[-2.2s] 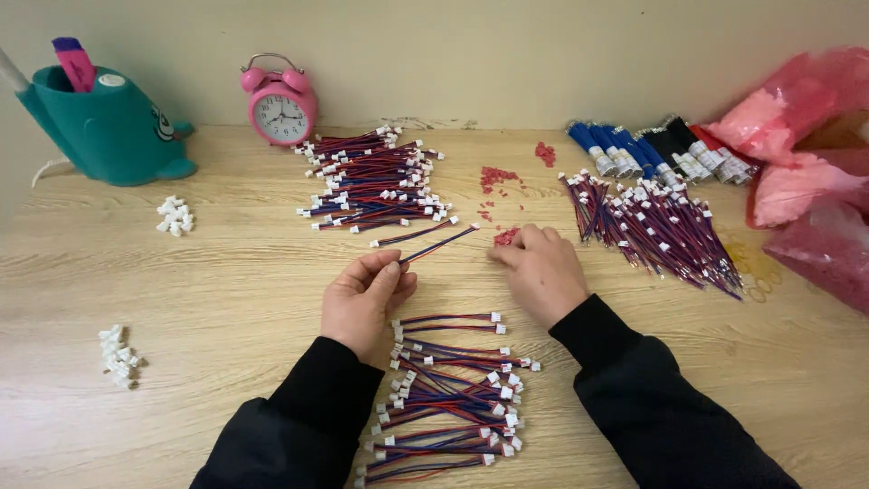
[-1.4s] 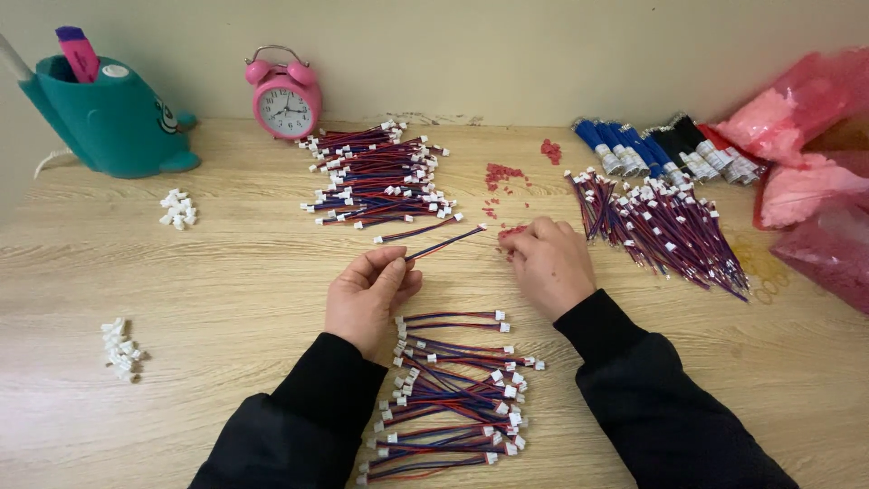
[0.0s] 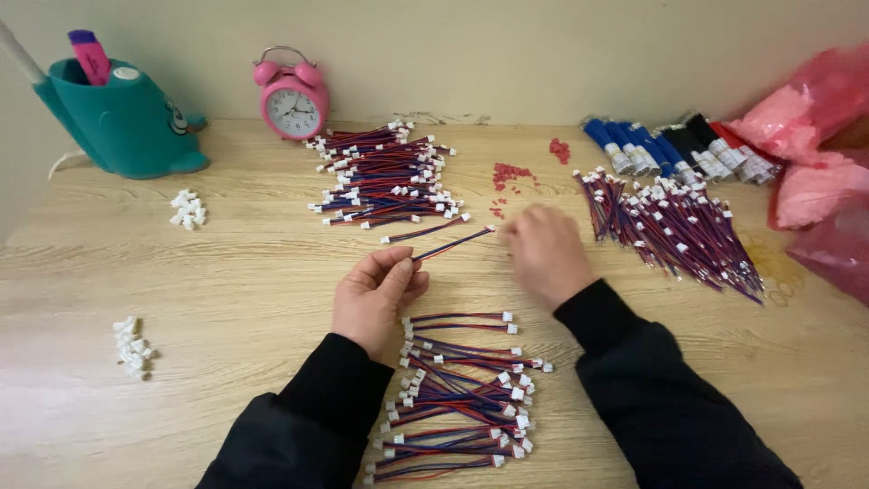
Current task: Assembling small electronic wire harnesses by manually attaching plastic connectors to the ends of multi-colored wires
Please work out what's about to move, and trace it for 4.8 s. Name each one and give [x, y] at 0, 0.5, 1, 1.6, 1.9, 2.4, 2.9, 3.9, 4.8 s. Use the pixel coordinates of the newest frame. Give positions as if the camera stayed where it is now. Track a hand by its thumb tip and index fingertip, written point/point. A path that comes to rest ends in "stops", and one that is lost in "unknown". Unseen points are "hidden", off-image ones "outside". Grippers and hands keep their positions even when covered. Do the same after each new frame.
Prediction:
red and blue wire with white connectors: [452, 244] [443, 260] [450, 259] [456, 267] [461, 266] [461, 273] [462, 275] [449, 279] [461, 311]
left hand: [408, 263]/[407, 251] [412, 261]/[411, 251] [412, 264]/[407, 249] [419, 270]/[408, 253] [421, 270]/[409, 250] [423, 272]/[408, 249] [428, 273]/[414, 250] [410, 270]/[401, 252] [416, 283]/[410, 249]
right hand: [503, 241]/[509, 243] [433, 268]/[429, 249] [435, 266]/[430, 249] [425, 274]/[420, 264] [425, 274]/[430, 262] [439, 276]/[431, 267] [439, 276]/[430, 266] [417, 277]/[416, 268] [426, 234]/[433, 232]

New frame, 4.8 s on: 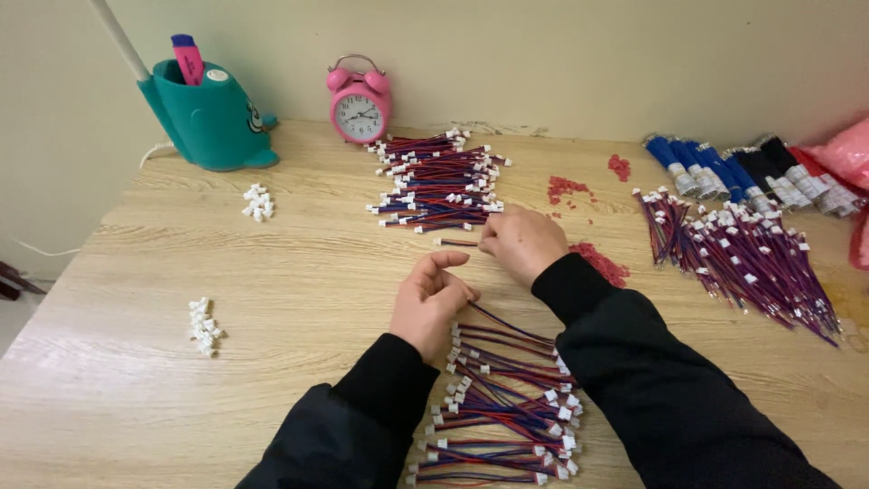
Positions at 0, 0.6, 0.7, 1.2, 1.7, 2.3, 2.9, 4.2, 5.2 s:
red and blue wire with white connectors: [478, 244] [509, 279] [519, 281] [514, 264] [507, 256] [517, 257] [522, 258] [518, 282] [520, 292]
left hand: [469, 292]/[465, 259] [472, 274]/[474, 263] [470, 276]/[472, 266] [458, 274]/[459, 259] [459, 273]/[459, 259] [469, 276]/[469, 261] [478, 280]/[467, 258] [480, 288]/[468, 260] [481, 289]/[468, 257]
right hand: [480, 245]/[486, 243] [532, 283]/[535, 279] [549, 267]/[549, 264] [596, 297]/[583, 285] [580, 293]/[583, 289] [516, 290]/[508, 277] [494, 279]/[489, 268] [488, 288]/[492, 280] [499, 294]/[491, 284]

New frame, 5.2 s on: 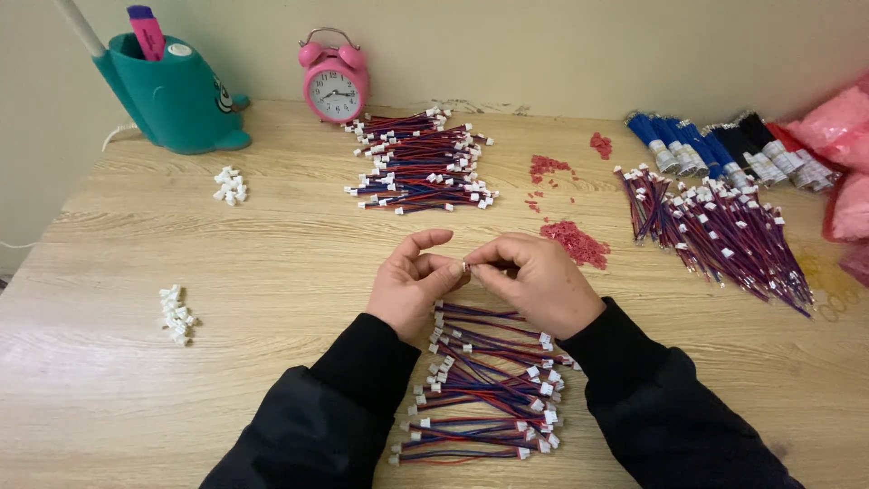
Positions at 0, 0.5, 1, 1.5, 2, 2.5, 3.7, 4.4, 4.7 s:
red and blue wire with white connectors: [500, 269] [498, 270] [499, 272] [495, 301] [485, 312] stops
red and blue wire with white connectors: hidden hidden hidden hidden [419, 195] [444, 212] [486, 232] [483, 237] [477, 248]
left hand: [461, 268]/[447, 236] [462, 269]/[454, 239] [466, 271]/[457, 238] [459, 278]/[469, 260] [467, 256]/[476, 278] [423, 235]/[412, 223] [435, 247]/[438, 235] stops
right hand: [479, 271]/[471, 262] [470, 272]/[466, 263] [479, 272]/[469, 259] [474, 217]/[473, 209] [437, 189]/[437, 174] [481, 210]/[481, 204] [538, 268]/[541, 262] [522, 245]/[526, 233] [470, 257]/[475, 239]

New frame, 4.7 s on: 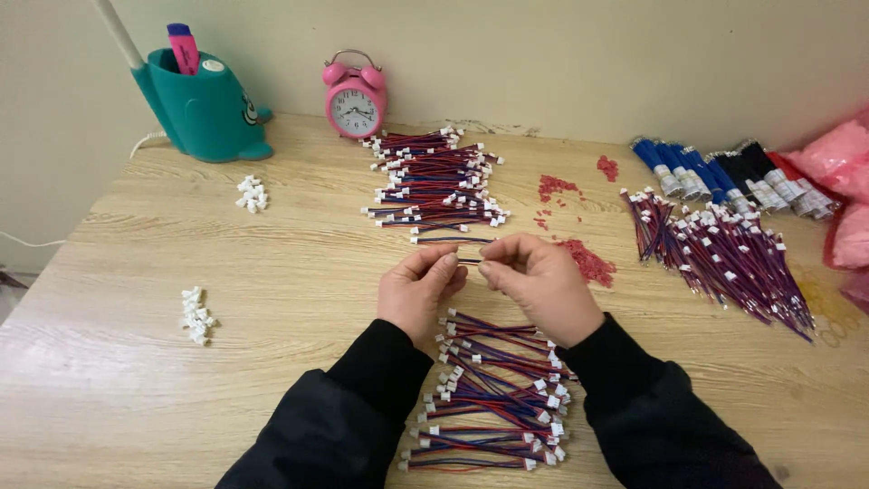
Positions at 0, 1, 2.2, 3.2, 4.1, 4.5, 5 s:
red and blue wire with white connectors: [489, 262] [496, 268] [499, 272] [500, 273] [496, 317] [494, 324] [494, 324]
red and blue wire with white connectors: [456, 239] [456, 239] [456, 239] [456, 239] [455, 237] [457, 236] [493, 261]
left hand: [453, 258]/[454, 248] [459, 265]/[448, 244] [462, 269]/[451, 244] [460, 270]/[450, 243] [462, 283]/[456, 244] [446, 267]/[421, 240] [444, 258]/[446, 252]
right hand: [482, 270]/[487, 253] [474, 269]/[468, 260] [469, 274]/[471, 268] [473, 272]/[466, 269] [490, 238]/[491, 229] [490, 246]/[497, 244] [541, 252]/[541, 251]

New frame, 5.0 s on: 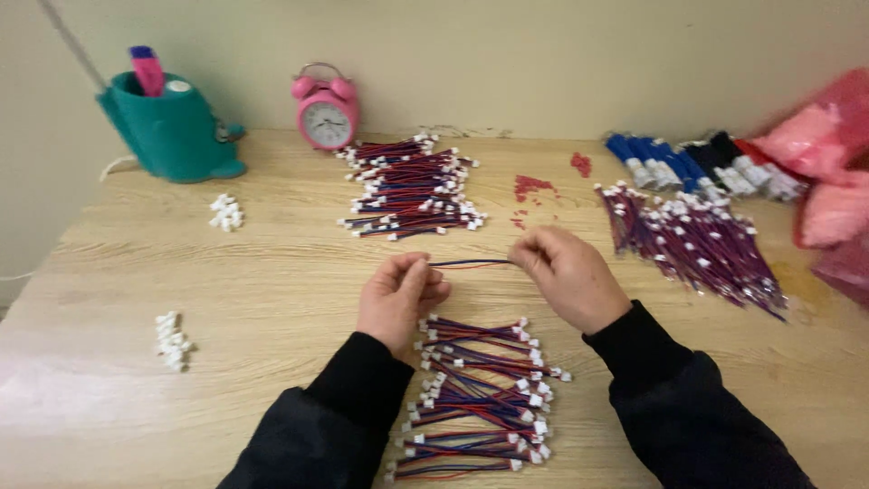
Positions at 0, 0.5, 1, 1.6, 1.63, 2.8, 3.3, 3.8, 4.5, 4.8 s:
red and blue wire with white connectors: [471, 264] [468, 265] [466, 244] [466, 243] [466, 243] [474, 261] stops
left hand: [423, 265]/[425, 258] [413, 259]/[416, 260] [416, 264]/[419, 253] [420, 264]/[422, 252] [420, 264]/[423, 252] [440, 269]/[431, 251] [440, 276]/[431, 252] stops
right hand: [516, 252]/[515, 251] [556, 280]/[540, 273] [530, 283]/[530, 276] [521, 285]/[526, 277] [520, 286]/[522, 277] [451, 267]/[444, 258] [445, 275]/[441, 265] [447, 272]/[445, 266] [436, 274]/[435, 265] [440, 277]/[441, 266]

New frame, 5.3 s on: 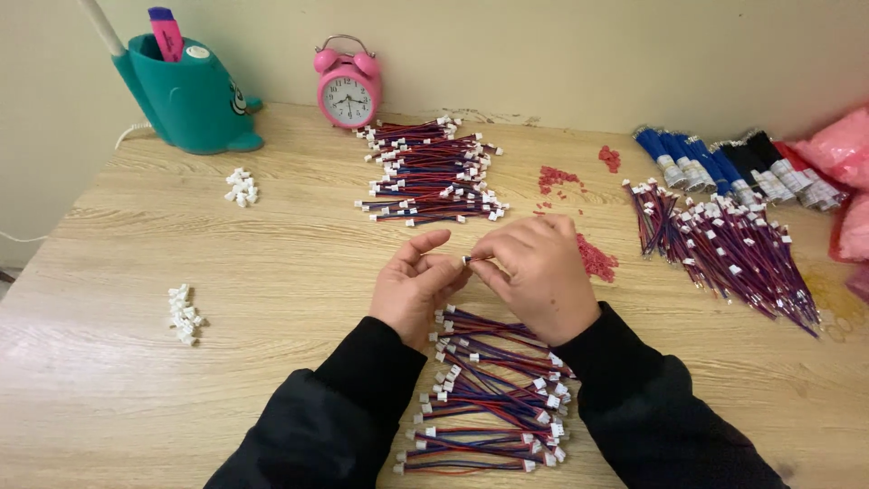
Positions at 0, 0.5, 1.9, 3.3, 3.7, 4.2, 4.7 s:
red and blue wire with white connectors: [500, 262] [499, 265] [500, 268] [493, 320] stops
red and blue wire with white connectors: hidden hidden hidden [442, 219] [461, 227] [497, 274] [503, 251]
left hand: [460, 264]/[446, 235] [457, 265]/[446, 238] [460, 268]/[450, 239] [465, 285]/[480, 272] [439, 241]/[428, 232] [461, 256]/[465, 252] [453, 256]/[463, 249]
right hand: [471, 260]/[473, 255] [468, 268]/[466, 262] [472, 268]/[467, 259] [447, 227]/[453, 217] [494, 240]/[501, 232] [580, 257]/[573, 253] [567, 267]/[544, 250]

